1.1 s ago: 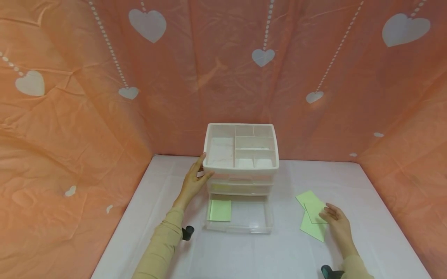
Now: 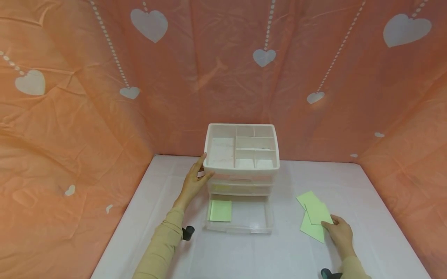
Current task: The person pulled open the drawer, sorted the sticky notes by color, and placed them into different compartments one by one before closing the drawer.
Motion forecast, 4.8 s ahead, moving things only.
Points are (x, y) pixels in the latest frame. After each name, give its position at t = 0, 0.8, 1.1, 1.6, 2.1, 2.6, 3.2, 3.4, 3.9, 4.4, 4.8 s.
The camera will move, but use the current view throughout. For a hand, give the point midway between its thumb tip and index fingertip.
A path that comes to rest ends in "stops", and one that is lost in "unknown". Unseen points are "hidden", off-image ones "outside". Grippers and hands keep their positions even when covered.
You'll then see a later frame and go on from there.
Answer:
green sticky note pad: (319, 214) (320, 214) (319, 212) (314, 208) (303, 204) (288, 203) (271, 203) (266, 204) (254, 212) (245, 213) (244, 215)
right hand: (325, 220) (329, 219) (329, 217) (323, 212) (312, 207) (297, 204) (282, 202) (277, 201) (261, 201) (253, 204) (250, 206)

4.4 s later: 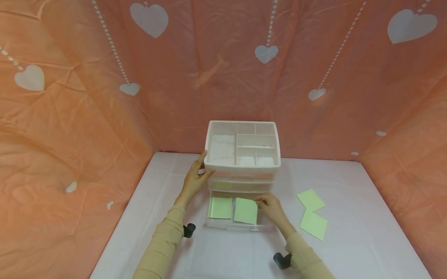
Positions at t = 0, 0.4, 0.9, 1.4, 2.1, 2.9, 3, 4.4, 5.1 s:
right hand: (253, 202) (250, 204) (249, 204) (248, 203) (254, 204) (284, 205) (290, 206) (320, 224) (321, 222)

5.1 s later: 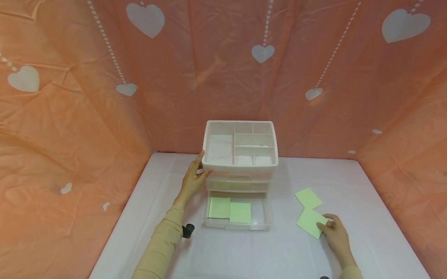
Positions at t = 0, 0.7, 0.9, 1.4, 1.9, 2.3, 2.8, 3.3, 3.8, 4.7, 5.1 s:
green sticky note pad: (312, 222) (307, 216) (304, 214) (291, 210) (274, 206) (262, 204) (252, 206) (248, 213) stops
right hand: (319, 220) (317, 213) (312, 211) (301, 207) (285, 201) (271, 198) (260, 199) (252, 205) (255, 205) (259, 200) (270, 199)

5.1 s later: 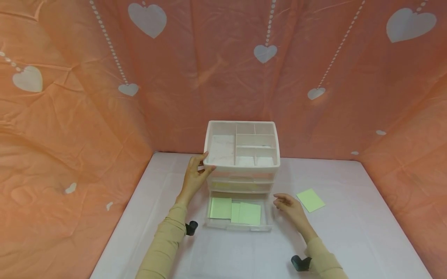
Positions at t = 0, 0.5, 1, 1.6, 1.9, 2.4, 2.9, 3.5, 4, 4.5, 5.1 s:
green sticky note pad: (311, 200) (311, 200) (311, 200) (311, 200) (310, 202) (311, 203) (311, 205) (303, 199) (281, 199) (259, 204) (251, 214)
right hand: (272, 200) (299, 198) (315, 204) (316, 207) (315, 209) (318, 207) (320, 208) (311, 201) (291, 199) (268, 200) (256, 206)

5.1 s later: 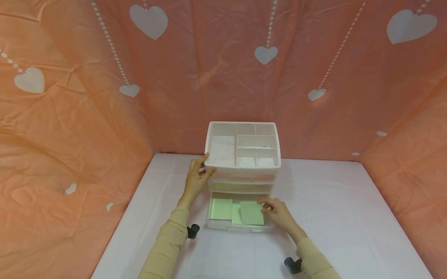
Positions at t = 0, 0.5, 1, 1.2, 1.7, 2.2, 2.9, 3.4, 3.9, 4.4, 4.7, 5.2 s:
clear plastic drawer: (240, 215) (240, 215) (240, 215) (240, 215) (240, 215) (240, 215) (239, 215) (239, 212) (240, 206) (240, 200) (240, 197) (240, 196)
right hand: (256, 207) (256, 207) (255, 208) (252, 210) (249, 213) (244, 226) (241, 235) (240, 229) (243, 215) (240, 205) (240, 201) (240, 198)

